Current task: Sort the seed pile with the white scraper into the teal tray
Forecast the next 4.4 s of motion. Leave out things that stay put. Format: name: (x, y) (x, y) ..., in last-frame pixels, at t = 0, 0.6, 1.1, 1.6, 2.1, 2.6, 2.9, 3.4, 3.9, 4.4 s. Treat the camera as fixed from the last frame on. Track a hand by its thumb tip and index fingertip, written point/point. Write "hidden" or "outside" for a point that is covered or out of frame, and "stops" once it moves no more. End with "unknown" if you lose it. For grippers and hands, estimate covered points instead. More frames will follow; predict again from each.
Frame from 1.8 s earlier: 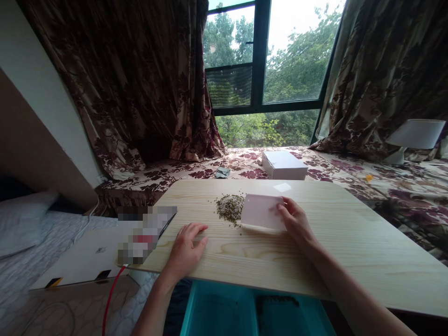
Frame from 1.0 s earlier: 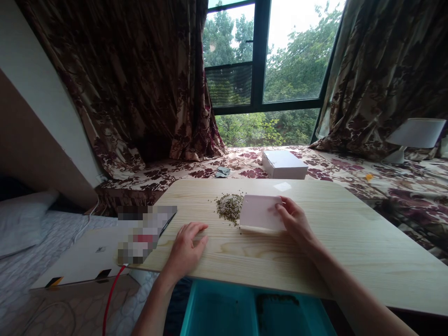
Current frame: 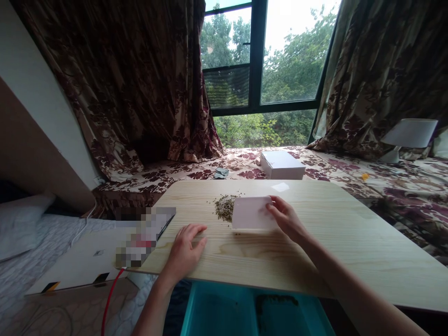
white plastic scraper: (253, 214) (247, 230) (272, 249) (263, 212) (258, 214) (258, 216) stops
right hand: (265, 203)/(263, 201) (253, 215)/(253, 215) (276, 220)/(272, 219) (275, 205)/(274, 203) (270, 207)/(270, 204) stops

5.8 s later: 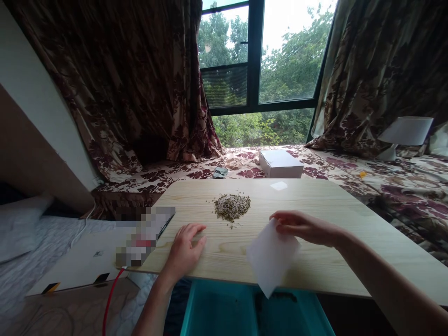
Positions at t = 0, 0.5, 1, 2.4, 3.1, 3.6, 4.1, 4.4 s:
white plastic scraper: (272, 257) (267, 218) (262, 216) (262, 217) (256, 216) (255, 217) (250, 220) (263, 215)
right hand: (276, 227)/(271, 224) (279, 210)/(278, 208) (274, 209)/(273, 207) (273, 211)/(273, 210) (269, 209)/(268, 208) (267, 209)/(265, 208) (262, 210)/(260, 209) (274, 206)/(272, 205)

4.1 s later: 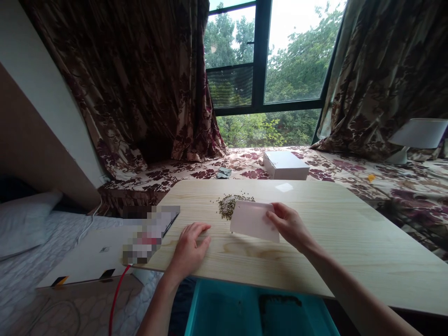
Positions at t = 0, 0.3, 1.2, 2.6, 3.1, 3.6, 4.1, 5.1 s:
white plastic scraper: (255, 221) (268, 216) (264, 216) (257, 214) (259, 214) (245, 212) (235, 233) (275, 220)
right hand: (268, 212)/(265, 210) (280, 208)/(278, 207) (276, 207)/(273, 205) (269, 206)/(268, 205) (270, 205)/(269, 204) (257, 203)/(255, 202) (245, 216)/(242, 216) (289, 213)/(287, 212)

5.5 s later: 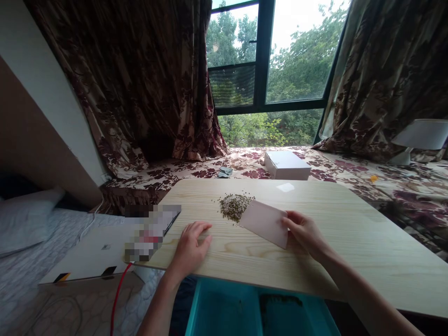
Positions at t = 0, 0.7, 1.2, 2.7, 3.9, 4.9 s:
white plastic scraper: (265, 223) (259, 249) (263, 220) (259, 233) (260, 214) (252, 213)
right hand: (281, 218)/(277, 217) (275, 236)/(272, 236) (280, 214)/(276, 212) (274, 222)/(272, 222) (276, 206)/(274, 205) (265, 204)/(264, 204)

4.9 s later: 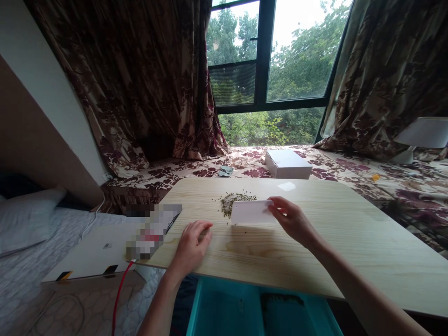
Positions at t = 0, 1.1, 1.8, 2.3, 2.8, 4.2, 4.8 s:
white plastic scraper: (253, 212) (257, 215) (212, 238) (213, 243) (199, 251) (280, 215) (294, 264)
left hand: (209, 232)/(213, 226) (209, 232)/(213, 226) (190, 217)/(202, 216) (190, 217)/(202, 216) (187, 217)/(200, 215) (200, 221)/(207, 220) (203, 221)/(208, 221)
right hand: (267, 203)/(265, 203) (272, 207)/(271, 206) (230, 219)/(224, 216) (226, 221)/(220, 218) (213, 225)/(207, 223) (295, 210)/(291, 209) (304, 237)/(299, 237)

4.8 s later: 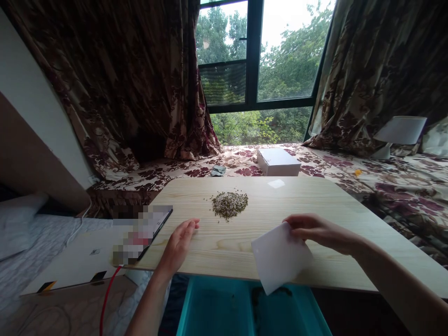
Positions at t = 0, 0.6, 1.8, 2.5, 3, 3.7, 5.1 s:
white plastic scraper: (280, 257) (266, 207) (261, 213) (260, 217) (261, 218) (257, 219) (260, 207)
left hand: (194, 221)/(199, 220) (203, 231)/(205, 225) stops
right hand: (289, 231)/(285, 231) (279, 202)/(277, 199) (276, 206)/(271, 202) (275, 208)/(270, 204) (276, 209)/(270, 205) (271, 210)/(267, 208) (274, 199)/(272, 195)

